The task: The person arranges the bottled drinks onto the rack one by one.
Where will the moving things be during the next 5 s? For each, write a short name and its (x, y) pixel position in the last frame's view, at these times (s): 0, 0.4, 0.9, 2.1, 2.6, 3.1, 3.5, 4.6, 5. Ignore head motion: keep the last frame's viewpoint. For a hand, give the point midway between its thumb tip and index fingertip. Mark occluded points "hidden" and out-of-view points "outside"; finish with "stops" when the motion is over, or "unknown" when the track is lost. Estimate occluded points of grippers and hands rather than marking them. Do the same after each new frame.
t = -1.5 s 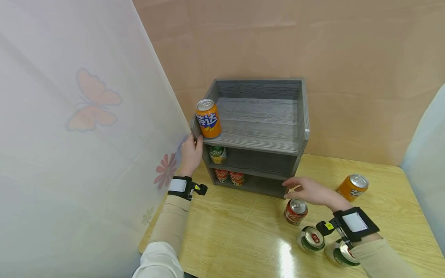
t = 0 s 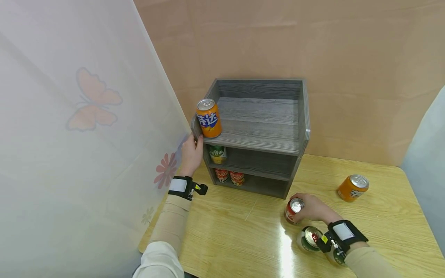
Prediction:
red drink can: (294, 210) (294, 210) (293, 209) (271, 199) (264, 190) (260, 188) (257, 184) (255, 180) (254, 179)
right hand: (298, 214) (298, 214) (297, 213) (274, 200) (267, 191) (264, 188) (261, 186) (258, 177) (257, 175)

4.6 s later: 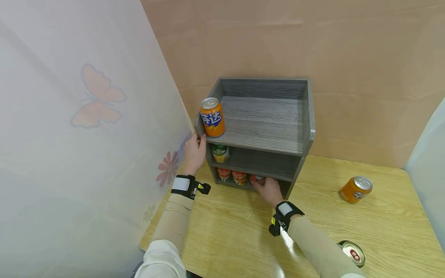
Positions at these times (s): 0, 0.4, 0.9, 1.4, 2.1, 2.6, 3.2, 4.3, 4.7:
green and yellow drink can: (311, 241) (311, 241) (311, 241) (311, 241) (311, 241) (311, 241) (311, 240) (309, 240) (301, 223)
right hand: (261, 177) (260, 175) (258, 175) (255, 178) (274, 188) (296, 195) (313, 240) (315, 246) (306, 227)

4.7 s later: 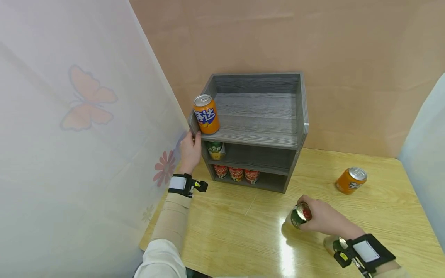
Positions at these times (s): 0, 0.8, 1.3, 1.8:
green and yellow drink can: (298, 216) (280, 196) (263, 178) (253, 163)
right hand: (303, 220) (282, 197) (268, 179) (258, 165)

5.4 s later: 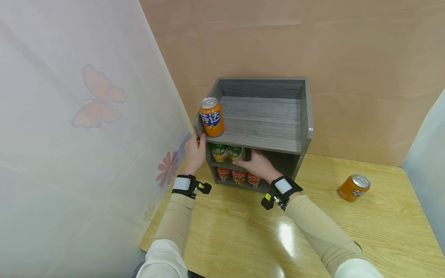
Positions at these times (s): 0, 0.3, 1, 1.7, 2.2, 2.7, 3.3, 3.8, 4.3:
green and yellow drink can: (351, 250) (351, 250) (351, 250) (351, 250) (346, 251) (347, 251) (347, 252) (341, 242) (335, 223)
right hand: (245, 149) (255, 156) (305, 188) (346, 222) (351, 246) (349, 252) (350, 253) (342, 243) (338, 220)

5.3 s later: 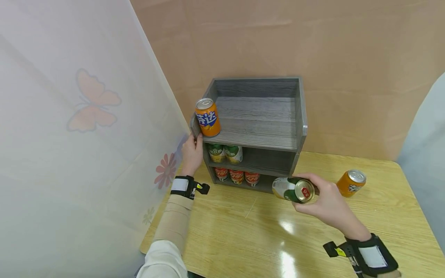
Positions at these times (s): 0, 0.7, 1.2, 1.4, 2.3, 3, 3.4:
green and yellow drink can: (293, 190) (268, 172) (259, 162) (258, 160) (255, 157) stops
right hand: (299, 193) (272, 175) (264, 164) (263, 163) (259, 149) stops

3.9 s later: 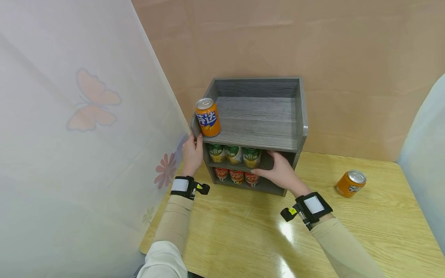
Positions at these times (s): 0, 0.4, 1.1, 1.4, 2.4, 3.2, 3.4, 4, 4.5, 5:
right hand: (264, 158) (275, 169) (314, 175) (349, 173) (384, 155) (362, 172) (360, 175) (360, 181) (358, 186) (358, 190)

